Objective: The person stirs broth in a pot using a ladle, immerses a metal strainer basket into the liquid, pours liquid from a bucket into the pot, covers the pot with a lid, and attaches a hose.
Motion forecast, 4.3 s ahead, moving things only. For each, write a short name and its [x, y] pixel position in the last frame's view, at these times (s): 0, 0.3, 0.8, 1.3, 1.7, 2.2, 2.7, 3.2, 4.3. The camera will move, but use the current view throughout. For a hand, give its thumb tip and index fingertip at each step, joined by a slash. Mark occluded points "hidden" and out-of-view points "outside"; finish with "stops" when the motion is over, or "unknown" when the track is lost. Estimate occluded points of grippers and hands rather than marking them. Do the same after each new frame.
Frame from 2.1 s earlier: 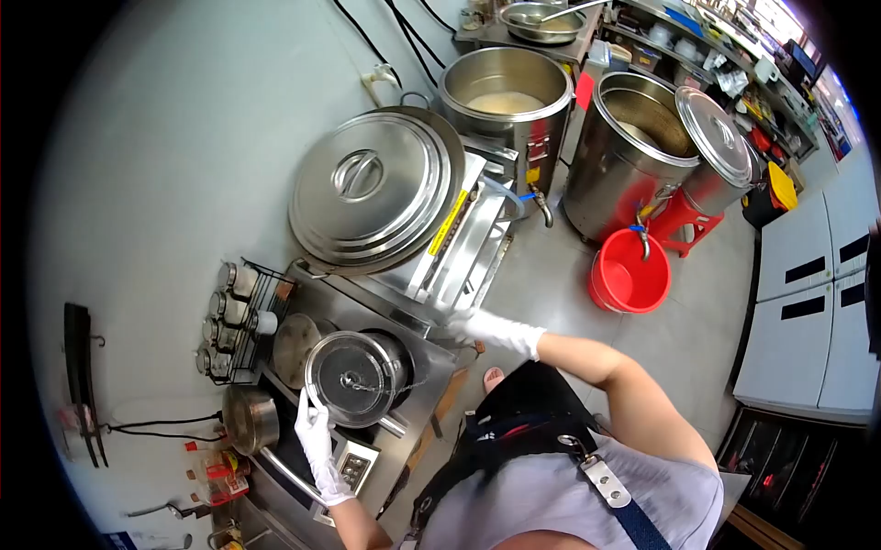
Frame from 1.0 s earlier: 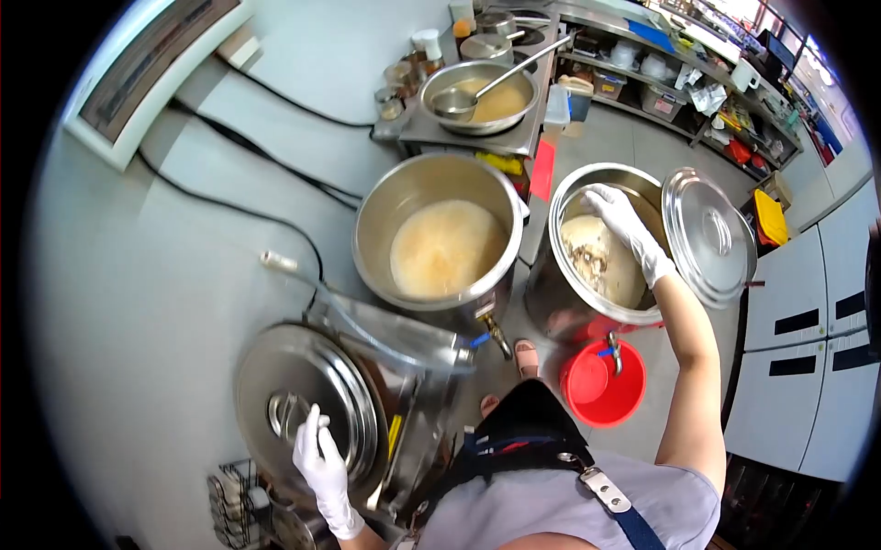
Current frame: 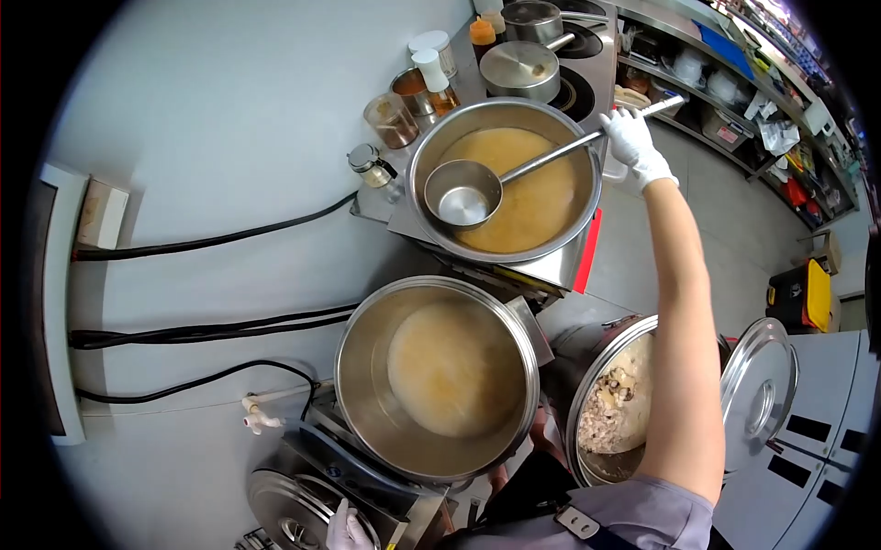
long-handled steel ladle: [520, 170] [520, 194] [540, 172] [496, 289] [441, 475] [411, 414] [439, 363] [462, 445] [437, 435]
left hand: [349, 517]/[344, 505] [361, 511]/[357, 498] [362, 549]/[357, 536] outside outside outside outside outside outside
right hand: [614, 131]/[603, 117] [635, 236]/[648, 238] [639, 271]/[648, 258] [633, 385]/[646, 367] [537, 500]/[523, 477] [448, 428]/[444, 413] [472, 383]/[479, 363] [476, 451]/[485, 453] [505, 466]/[488, 441]

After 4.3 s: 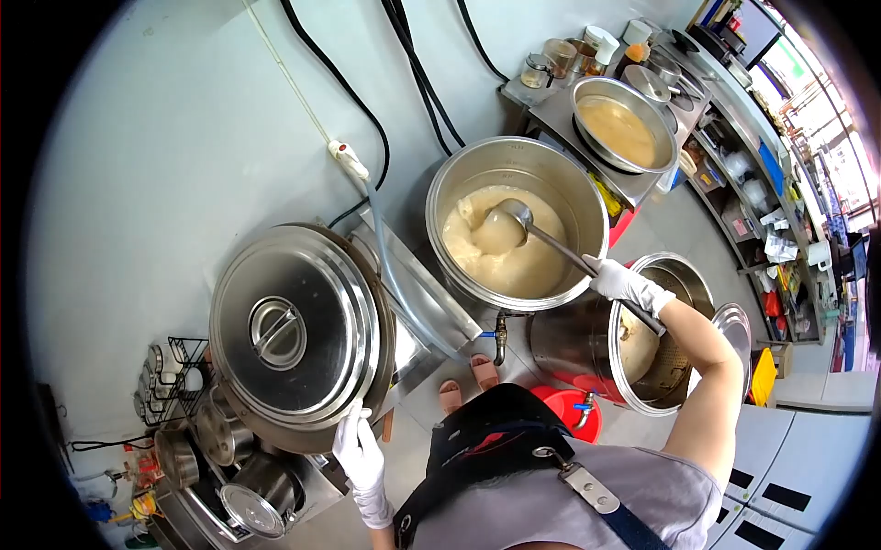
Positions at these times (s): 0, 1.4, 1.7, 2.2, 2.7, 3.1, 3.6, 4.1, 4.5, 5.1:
long-handled steel ladle: [545, 238] [549, 262] [508, 256] [529, 243] [562, 249] [542, 282] [499, 229] [563, 253] [505, 259] [555, 239]
left hand: [359, 420]/[359, 403] [372, 414]/[368, 396] [373, 419]/[370, 400] [374, 418]/[373, 401] [374, 415]/[374, 398] [371, 413]/[370, 398] [383, 396]/[382, 380] [385, 404]/[383, 388] [382, 402]/[381, 387] [390, 401]/[390, 384]
right hand: [596, 280]/[583, 260] [577, 275]/[579, 276] [524, 273]/[521, 274] [563, 279]/[548, 261] [606, 288]/[594, 264] [580, 294]/[574, 294] [510, 243]/[511, 241] [577, 270]/[577, 272] [519, 268]/[524, 270] [593, 276]/[581, 263]

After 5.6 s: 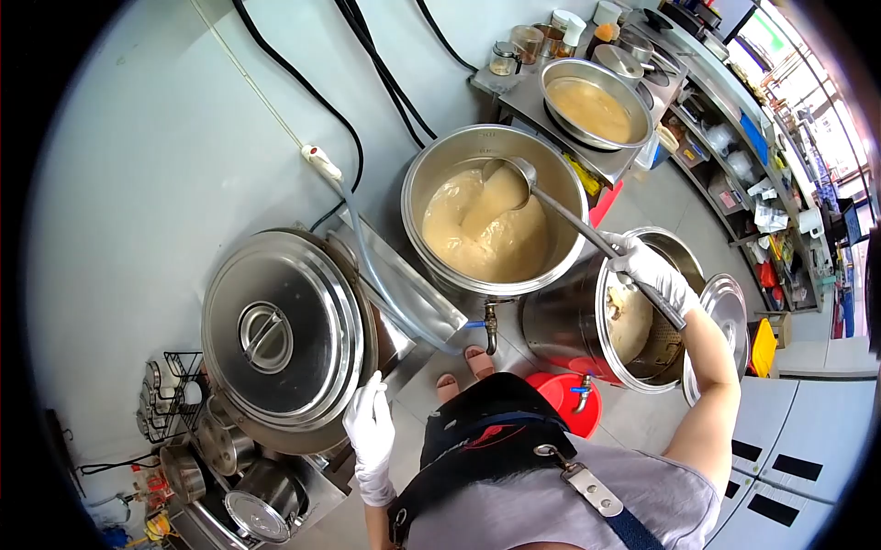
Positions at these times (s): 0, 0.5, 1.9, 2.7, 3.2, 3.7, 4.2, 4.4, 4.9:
long-handled steel ladle: [556, 206] [537, 206] [537, 225] [492, 233] [525, 209] [543, 204] [505, 259] [479, 250] [526, 209]
right hand: [612, 267]/[597, 239] [602, 259]/[583, 228] [554, 242]/[554, 241] [517, 246]/[518, 244] [579, 256]/[564, 232] [601, 260]/[586, 228] [556, 277]/[535, 260] [511, 265]/[498, 252] [549, 225]/[545, 215]

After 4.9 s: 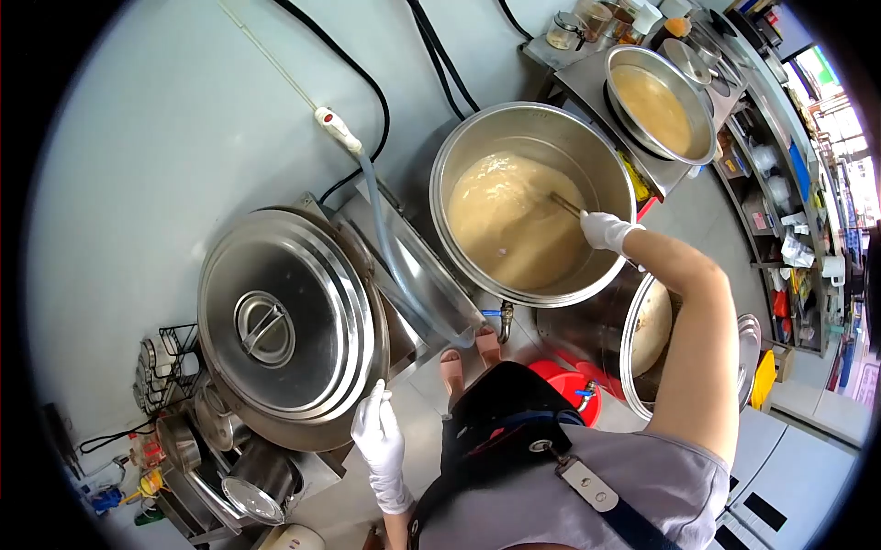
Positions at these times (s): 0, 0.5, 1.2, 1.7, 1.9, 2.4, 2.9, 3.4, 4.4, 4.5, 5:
long-handled steel ladle: [569, 208] [526, 260] [577, 234] [583, 239] [563, 266] [516, 224] [583, 231] [522, 241] [605, 245] [591, 253] [514, 255]
left hand: [382, 402]/[381, 385] [387, 398]/[389, 379] [397, 415]/[397, 397] [393, 411]/[393, 395] [393, 408]/[394, 392] [382, 405]/[382, 387] [379, 400]/[378, 381] [384, 409]/[383, 385] [401, 418]/[402, 401] [397, 420]/[401, 400] [386, 413]/[387, 393]
right hand: [591, 231]/[588, 218] [542, 269]/[544, 269] [607, 284]/[595, 261] [632, 306]/[620, 266] [622, 311]/[597, 280] [531, 237]/[539, 242] [599, 255]/[599, 253] [539, 260]/[536, 256] [648, 319]/[637, 277] [643, 320]/[625, 284] [548, 278]/[543, 268]

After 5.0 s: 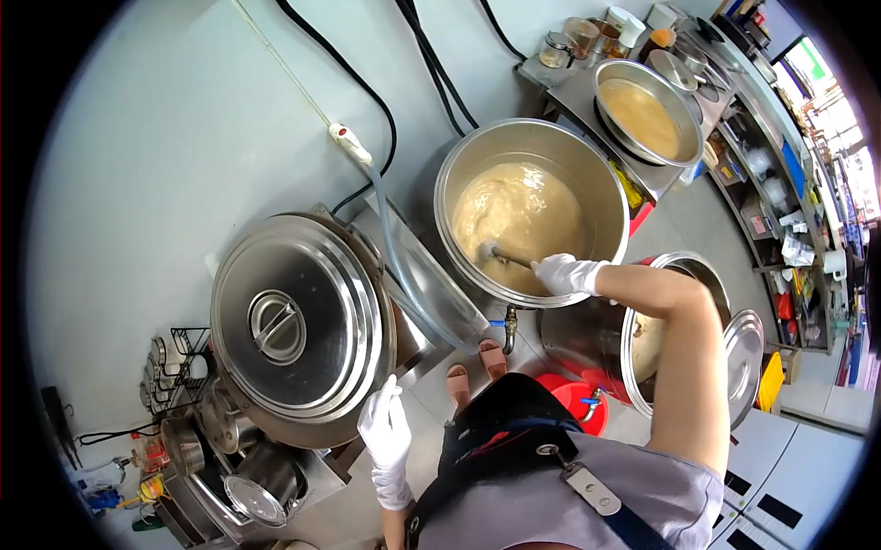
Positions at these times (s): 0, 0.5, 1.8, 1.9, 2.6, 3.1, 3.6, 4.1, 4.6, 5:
long-handled steel ladle: [513, 258] [560, 210] [583, 234] [583, 238] [512, 252] [564, 220] [519, 256] [576, 233] [616, 249] [617, 248]
left hand: [392, 400]/[393, 379] [397, 379]/[399, 357] [411, 397]/[411, 382] [411, 396]/[412, 382] [391, 396]/[391, 377] [398, 380]/[397, 362] [397, 387]/[397, 367] [398, 408]/[401, 390] [392, 423]/[398, 406] [391, 429]/[398, 413]
right hand: [546, 279]/[541, 271] [579, 230]/[580, 223] [632, 288]/[617, 252] [637, 296]/[619, 259] [541, 270]/[536, 261] [589, 250]/[587, 246] [540, 273]/[535, 272] [606, 284]/[600, 257] [640, 332]/[642, 292] [638, 344]/[647, 305]

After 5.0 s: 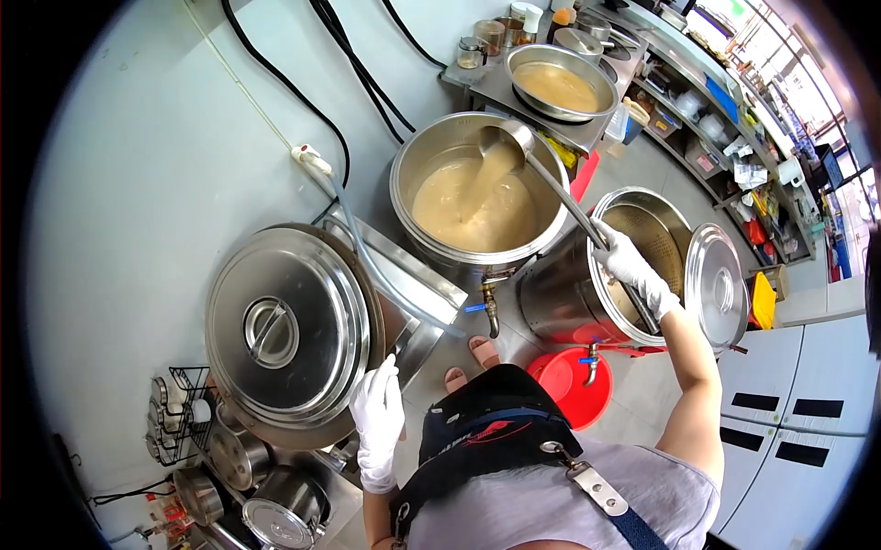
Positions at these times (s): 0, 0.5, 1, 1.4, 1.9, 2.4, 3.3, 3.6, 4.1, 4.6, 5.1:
long-handled steel ladle: [549, 180] [543, 178] [536, 177] [557, 153] [575, 91] stops
left hand: [388, 378]/[392, 360] [402, 370]/[403, 353] [422, 347]/[422, 332] [436, 315]/[438, 298] [420, 335]/[416, 321] [423, 362]/[418, 350] [325, 487]/[323, 473] outside [330, 538]/[324, 533] outside outside
right hand: [598, 256]/[595, 223] [601, 255]/[594, 219] [608, 249]/[597, 219] [610, 228]/[601, 199] [600, 138]/[598, 119] [601, 135]/[605, 117] [488, 355]/[496, 350] [388, 436]/[377, 432] [309, 527]/[305, 522] [325, 526]/[324, 522] [339, 502]/[339, 499]

